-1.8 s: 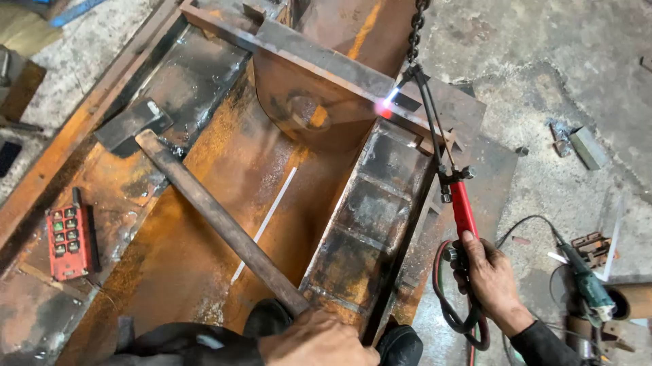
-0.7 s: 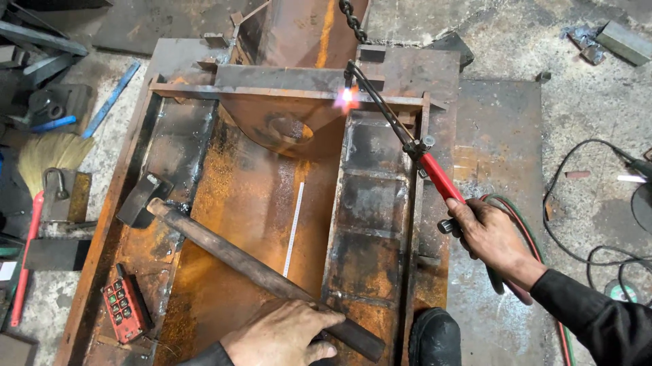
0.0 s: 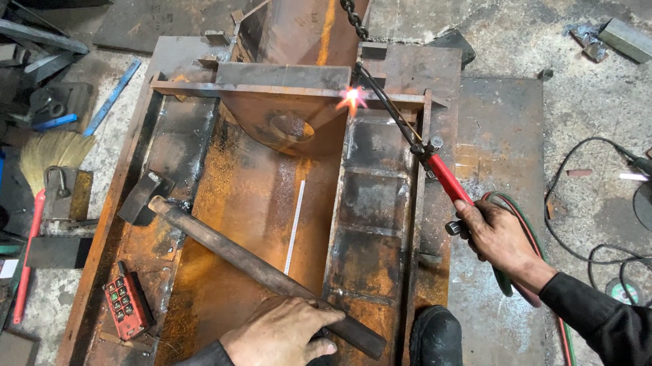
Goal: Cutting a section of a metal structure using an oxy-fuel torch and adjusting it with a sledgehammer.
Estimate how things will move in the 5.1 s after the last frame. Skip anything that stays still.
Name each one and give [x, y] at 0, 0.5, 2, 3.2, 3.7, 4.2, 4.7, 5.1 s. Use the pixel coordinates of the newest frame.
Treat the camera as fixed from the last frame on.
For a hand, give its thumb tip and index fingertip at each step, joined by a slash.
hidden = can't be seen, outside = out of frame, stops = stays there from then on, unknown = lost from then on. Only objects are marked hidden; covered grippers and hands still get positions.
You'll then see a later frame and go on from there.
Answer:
red-handled oxy-fuel cutting torch: [437, 166] [437, 165] [437, 156] [453, 153] stops
right hand: [460, 204]/[464, 224] [459, 205]/[463, 223] [459, 192]/[461, 212] [476, 184]/[473, 211] [481, 184]/[475, 212] [484, 185]/[477, 208] stops

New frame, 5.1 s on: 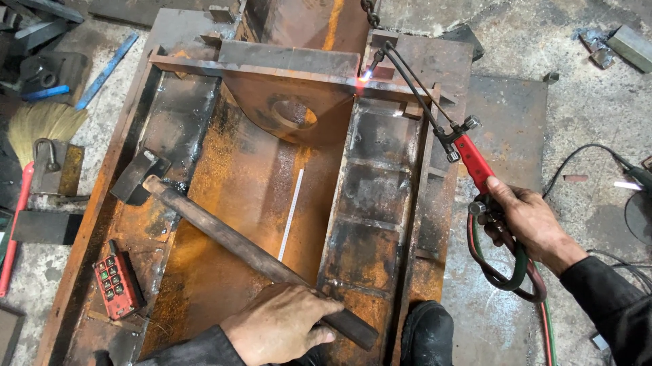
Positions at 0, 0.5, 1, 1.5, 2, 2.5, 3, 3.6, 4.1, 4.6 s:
red-handled oxy-fuel cutting torch: [466, 147] [467, 147] [457, 145] [449, 144] [447, 148] [444, 149] [447, 149] [449, 147] stops
right hand: [492, 180]/[484, 203] [494, 179]/[484, 200] [483, 178]/[477, 201] [474, 182]/[475, 203] [472, 186]/[480, 207] [472, 186]/[479, 203] [473, 187]/[482, 201] [475, 186]/[482, 205] stops

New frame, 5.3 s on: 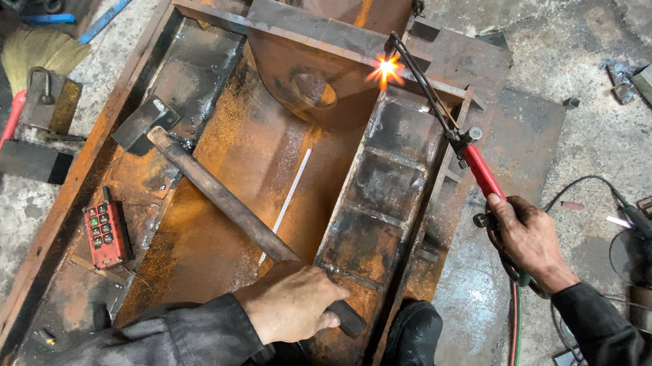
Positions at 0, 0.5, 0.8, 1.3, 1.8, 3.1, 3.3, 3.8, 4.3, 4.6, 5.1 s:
red-handled oxy-fuel cutting torch: [473, 156] [470, 156] [469, 156] [467, 155] [469, 154] [454, 176] [453, 175] [456, 174] stops
left hand: [335, 330]/[336, 307] [332, 331]/[336, 309] [333, 329]/[337, 306] [332, 330]/[335, 310] [332, 327]/[337, 303] [333, 329]/[335, 307] [332, 329]/[334, 306] [331, 330]/[333, 310] [330, 329]/[330, 313] [330, 328]/[328, 316] [329, 331]/[328, 320]
right hand: [493, 197]/[492, 216] [490, 197]/[490, 217] [490, 197]/[489, 214] [489, 198]/[488, 213] [490, 197]/[489, 214] [482, 217]/[508, 206] [481, 218]/[511, 204] [485, 214]/[512, 204] stops

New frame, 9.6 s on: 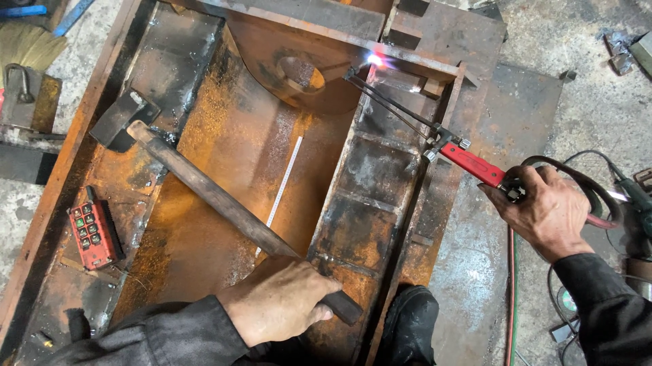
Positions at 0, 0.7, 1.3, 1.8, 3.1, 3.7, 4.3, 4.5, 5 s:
red-handled oxy-fuel cutting torch: [451, 151] [453, 149] [456, 148] [453, 148] [456, 152] [463, 152] stops
right hand: [486, 193]/[511, 183] [487, 189]/[515, 179] [488, 188]/[518, 182] [487, 190]/[515, 176] [490, 193]/[519, 182] [497, 193]/[525, 181] stops

